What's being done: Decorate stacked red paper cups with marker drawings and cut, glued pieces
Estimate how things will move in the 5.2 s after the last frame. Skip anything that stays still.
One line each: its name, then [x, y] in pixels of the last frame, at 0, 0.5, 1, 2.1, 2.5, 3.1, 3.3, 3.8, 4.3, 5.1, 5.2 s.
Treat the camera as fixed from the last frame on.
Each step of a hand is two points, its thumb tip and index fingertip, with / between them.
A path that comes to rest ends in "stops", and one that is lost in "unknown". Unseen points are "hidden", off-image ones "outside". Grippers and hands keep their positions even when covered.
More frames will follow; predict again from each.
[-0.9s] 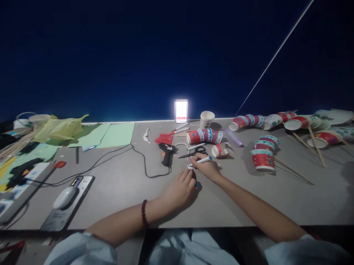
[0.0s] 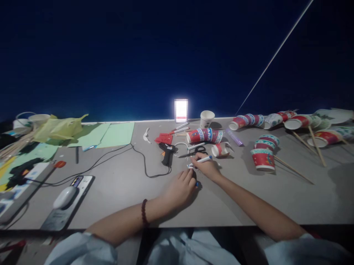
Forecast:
white marker with blue end: [202, 160] [203, 161] [205, 160] [209, 158] [209, 160] stops
blue marker cap: [197, 184] [197, 183] [197, 183] [196, 182] [196, 182] [193, 178] [193, 178] [193, 178] [193, 178] [196, 182] [196, 182]
left hand: [196, 187]/[194, 183] [196, 186]/[193, 183] [196, 186]/[195, 183] [197, 186]/[195, 181] [197, 187]/[197, 183] [194, 182]/[196, 176] [194, 182]/[195, 176] [194, 183]/[195, 176] [194, 183]/[195, 176] [196, 185]/[199, 178] [196, 186]/[199, 178]
right hand: [192, 158]/[197, 165] [194, 159]/[198, 164] [195, 158]/[199, 164] [200, 154]/[204, 161] [199, 153]/[201, 161] [199, 154]/[202, 161] [199, 154]/[203, 162] [199, 155]/[202, 162] [199, 157]/[203, 163] [196, 157]/[201, 165] [196, 158]/[200, 165]

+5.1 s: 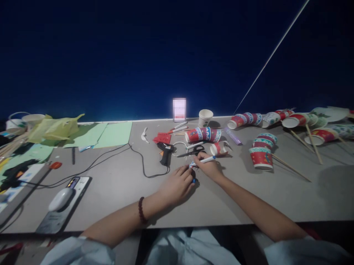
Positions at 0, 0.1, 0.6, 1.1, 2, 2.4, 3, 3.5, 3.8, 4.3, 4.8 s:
white marker with blue end: [205, 160] [205, 160] [205, 160] [205, 160] [206, 159] [205, 160] [211, 157] [207, 162] [206, 162] [204, 167] [208, 177]
blue marker cap: [194, 181] [194, 181] [194, 182] [194, 182] [194, 181] [194, 182] [191, 177] [190, 175] [190, 175] [190, 173] [190, 177]
left hand: [195, 185]/[197, 178] [195, 185]/[197, 177] [195, 185]/[196, 178] [195, 186]/[196, 178] [195, 186]/[197, 177] [195, 186]/[196, 178] [192, 181]/[195, 174] [191, 178]/[192, 176] [191, 178]/[193, 174] [191, 176]/[193, 172] [191, 180]/[194, 176]
right hand: [194, 156]/[199, 164] [194, 157]/[199, 164] [196, 156]/[200, 163] [195, 157]/[200, 164] [197, 156]/[201, 162] [197, 156]/[201, 163] [201, 151]/[204, 160] [197, 156]/[201, 165] [195, 157]/[200, 166] [192, 161]/[190, 168] [191, 172]/[182, 163]

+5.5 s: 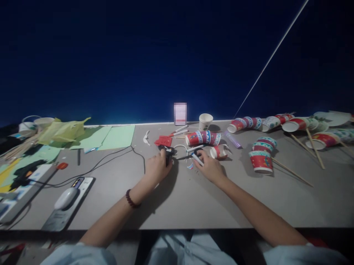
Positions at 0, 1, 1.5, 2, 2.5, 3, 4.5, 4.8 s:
white marker with blue end: [199, 160] hidden hidden hidden hidden hidden [199, 167] [199, 167]
black hot glue gun: [167, 152] [165, 151] [156, 146] [140, 138] [142, 138] [143, 138] [161, 146] [164, 149]
red paper piece: [164, 141] [164, 141] [166, 141] [165, 142] [164, 143] hidden [197, 141] [199, 145]
left hand: [171, 159]/[164, 155] [168, 161]/[165, 158] [156, 152]/[152, 152] [135, 146]/[137, 147] [137, 145]/[142, 149] [142, 145]/[147, 144] [161, 151]/[164, 157] [164, 155]/[165, 158]
right hand: [195, 160]/[197, 155] [177, 149]/[172, 140] [173, 148]/[170, 138] [175, 145]/[170, 138] [177, 142]/[173, 139] unknown

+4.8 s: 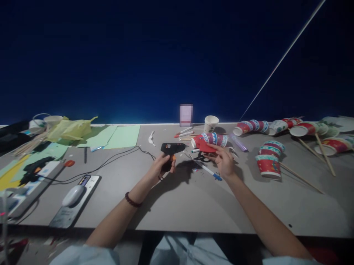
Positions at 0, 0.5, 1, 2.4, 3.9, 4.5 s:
black hot glue gun: [171, 150] [177, 155] [179, 158] [181, 164] [182, 162] [190, 168]
red paper piece: [206, 146] [204, 148] [193, 156] [194, 163] [207, 154] [208, 152]
left hand: [171, 155]/[171, 159] [176, 160]/[176, 163] [183, 163]/[181, 160] [184, 172]/[184, 165] [182, 170]/[182, 165] [178, 173]/[183, 166]
right hand: [215, 149]/[209, 146] [210, 154]/[209, 150] [191, 170]/[188, 163] [192, 163]/[190, 155] [207, 148]/[206, 148] [210, 149]/[209, 150]

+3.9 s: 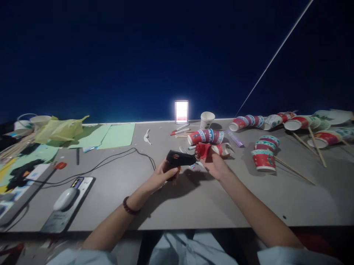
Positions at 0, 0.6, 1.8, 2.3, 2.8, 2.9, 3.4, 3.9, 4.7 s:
black hot glue gun: [178, 160] [185, 166] [185, 163] [185, 163] [182, 164] [182, 164] [184, 166] [184, 167] [189, 170]
red paper piece: [202, 151] [204, 149] [193, 154] [194, 154] [190, 161] [189, 161] [191, 162] [192, 162] [197, 159]
left hand: [178, 168]/[178, 163] [174, 171]/[178, 164] [180, 170]/[185, 164] [182, 178]/[185, 175] [180, 171]/[179, 163] [180, 172]/[180, 164] [180, 172]/[180, 165] [181, 173]/[181, 166] [186, 179]/[187, 175]
right hand: [203, 145]/[201, 145] [206, 146]/[205, 147] [194, 155]/[195, 148] [192, 158]/[193, 149] [189, 165]/[189, 155] [188, 165]/[188, 155] [189, 167]/[192, 159] [192, 165]/[192, 161] [197, 159]/[193, 159]

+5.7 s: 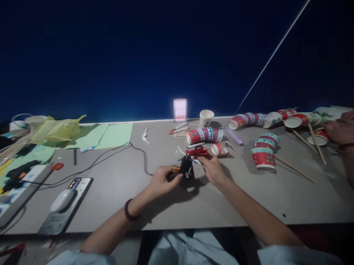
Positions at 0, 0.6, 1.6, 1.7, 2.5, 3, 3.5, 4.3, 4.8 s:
black hot glue gun: [186, 168] [187, 172] [185, 167] [186, 167] [188, 172] [187, 172] [187, 173] [185, 170] [187, 175]
red paper piece: [197, 152] [199, 153] [198, 156] [199, 155] [199, 151] [200, 152] [196, 159] [189, 160] [199, 159]
left hand: [182, 175]/[183, 175] [184, 176]/[179, 183] [182, 174]/[181, 177] [182, 174]/[181, 176] [182, 178]/[181, 178] [183, 176]/[179, 183] [184, 176]/[179, 183] [181, 174]/[179, 176] [184, 179]/[180, 183]
right hand: [195, 156]/[197, 151] [199, 156]/[197, 155] [197, 156]/[195, 156] [197, 156]/[195, 156] [198, 154]/[199, 149] [197, 156]/[199, 152] [199, 157]/[196, 158] [200, 161]/[188, 161] [198, 159]/[198, 159]

